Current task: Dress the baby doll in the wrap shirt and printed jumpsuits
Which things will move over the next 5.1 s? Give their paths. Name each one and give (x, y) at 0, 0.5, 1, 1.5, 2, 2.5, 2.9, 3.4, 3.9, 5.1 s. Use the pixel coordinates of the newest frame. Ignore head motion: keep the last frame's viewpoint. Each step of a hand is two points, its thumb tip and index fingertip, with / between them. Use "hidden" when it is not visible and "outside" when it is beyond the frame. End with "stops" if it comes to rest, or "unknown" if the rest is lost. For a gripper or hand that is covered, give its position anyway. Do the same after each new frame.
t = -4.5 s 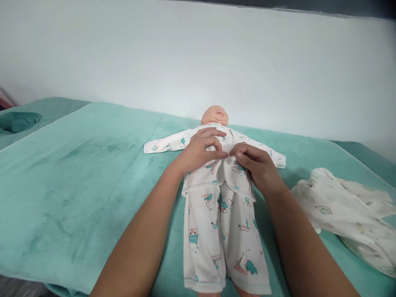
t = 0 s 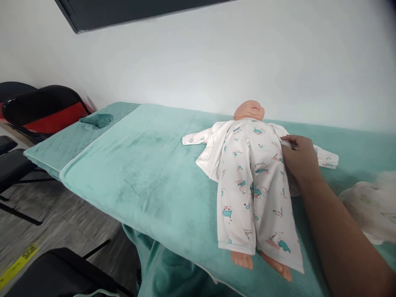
baby doll: (251, 153) (251, 153) (251, 153) (250, 151) (249, 151) (267, 146) (264, 149) (253, 151) (249, 151) (235, 153)
white shirt with teal print: (212, 150) (212, 150) (210, 151) (216, 155) (212, 154) (219, 155) (218, 157) (212, 157) (291, 167) (288, 165)
right hand: (280, 146)/(280, 140) (282, 146)/(281, 140) (245, 135)/(240, 128) (220, 138)/(223, 127) (218, 141)/(218, 137) (232, 125)/(229, 118) (225, 127)/(224, 121) (271, 134)/(267, 129) (287, 136)/(287, 131) (318, 134)/(320, 117)

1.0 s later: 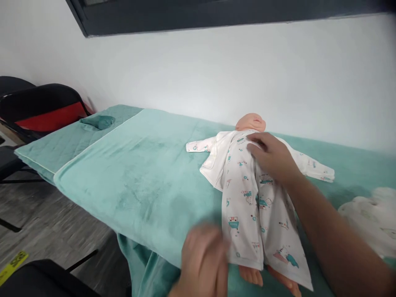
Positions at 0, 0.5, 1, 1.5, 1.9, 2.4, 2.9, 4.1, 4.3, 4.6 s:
baby doll: (254, 165) (251, 161) (251, 161) (269, 157) (266, 159) (254, 160) (253, 161) (238, 162) (239, 158) (241, 159)
white shirt with teal print: (215, 159) (219, 163) (216, 162) (223, 164) (223, 165) (216, 165) (294, 178) (291, 177) (288, 181) (288, 181)
white pants with teal print: (261, 206) (261, 206) (261, 206) (261, 206) (261, 206) (261, 206) (261, 206) (261, 206) (261, 206) (250, 195)
right hand: (251, 146)/(246, 138) (224, 147)/(227, 136) (222, 149)/(222, 145) (237, 135)/(233, 128) (231, 137)/(229, 130) (274, 146)/(269, 140) (288, 149)/(287, 143) (317, 148)/(318, 132) unknown

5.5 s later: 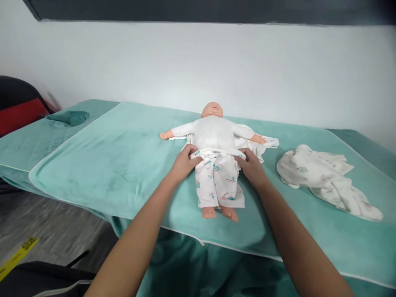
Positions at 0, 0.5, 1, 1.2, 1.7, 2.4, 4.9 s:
baby doll: (214, 142) (214, 142) (214, 142) (214, 142) (214, 142) (214, 142) (148, 129)
white pants with teal print: (218, 177) (218, 182) (219, 183) (220, 180) (221, 194) (215, 266) (167, 191)
left hand: (201, 161)/(198, 155) (198, 171)/(200, 163) (218, 220)/(211, 170) (217, 213)/(210, 172) (215, 211)/(212, 185) outside unknown
right hand: (233, 159)/(236, 159) (230, 174)/(233, 170) unknown

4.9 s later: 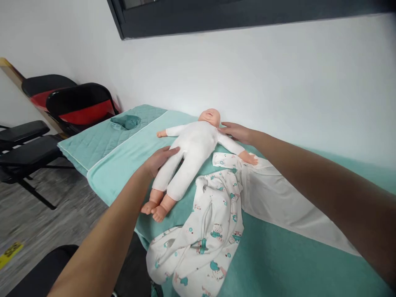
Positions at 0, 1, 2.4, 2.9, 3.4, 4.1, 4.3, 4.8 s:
white shirt with teal print: (282, 196) (310, 221) hidden hidden hidden hidden hidden hidden
white pants with teal print: (204, 231) (241, 235) hidden hidden hidden hidden hidden hidden
cream printed pants: outside outside outside outside outside outside outside (335, 275)
right hand: (219, 130)/(218, 131) (303, 253)/(294, 219) outside unknown

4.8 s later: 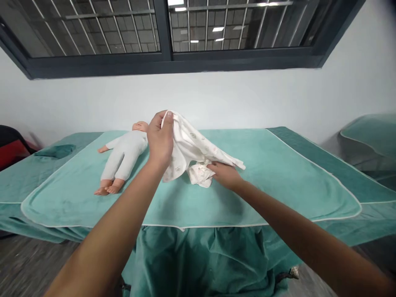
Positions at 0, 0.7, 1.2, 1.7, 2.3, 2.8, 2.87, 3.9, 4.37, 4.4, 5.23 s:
cream wrap shirt: (186, 145) (185, 158) (171, 160) (187, 176) (199, 181) (187, 175) (186, 173) (191, 169) (190, 164) stops
cream printed pants: (200, 174) (264, 174) stops
left hand: (171, 112)/(175, 117) (168, 113)/(171, 120) (146, 130)/(146, 109) (182, 143)/(181, 142) (163, 142)/(167, 137) (140, 156)/(147, 147) (138, 155)/(144, 147) (179, 155)/(177, 148) (176, 157)/(176, 147) (177, 156)/(176, 147) (181, 172)/(179, 165)
right hand: (212, 173)/(207, 168) (218, 180)/(219, 184) (185, 147)/(182, 138) (188, 146)/(189, 144) (201, 144)/(207, 147) (222, 155)/(223, 154) (227, 153)/(226, 152) (194, 154)/(198, 146) (193, 152)/(198, 143) (193, 152)/(198, 144) (192, 164)/(196, 156)

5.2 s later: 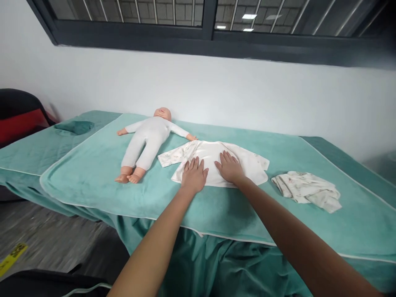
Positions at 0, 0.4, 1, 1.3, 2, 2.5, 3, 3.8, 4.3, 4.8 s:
baby doll: (152, 132) (152, 132) (152, 132) (152, 132) (151, 131) (189, 130) (221, 156) (220, 163) (226, 160) (225, 162)
cream wrap shirt: (213, 163) (214, 165) (215, 167) (206, 169) (206, 169) (206, 169) (206, 169) (194, 170) (193, 168) (200, 159)
left hand: (207, 170)/(204, 161) (195, 190)/(201, 183) (192, 191)/(196, 190) (171, 174)/(177, 168) (146, 166)/(138, 161) (186, 183)/(176, 173) (232, 209)/(222, 201) (190, 155)/(189, 151) (177, 140)/(176, 143) (209, 127)/(205, 132)
right hand: (217, 163)/(221, 154) (226, 189)/(225, 176) (245, 193)/(245, 195) (222, 169)/(224, 172) (156, 117)/(157, 122) (198, 102)/(195, 113) (225, 132)/(219, 137) (189, 147)/(188, 144) (196, 143)/(196, 141) (201, 139)/(201, 136)

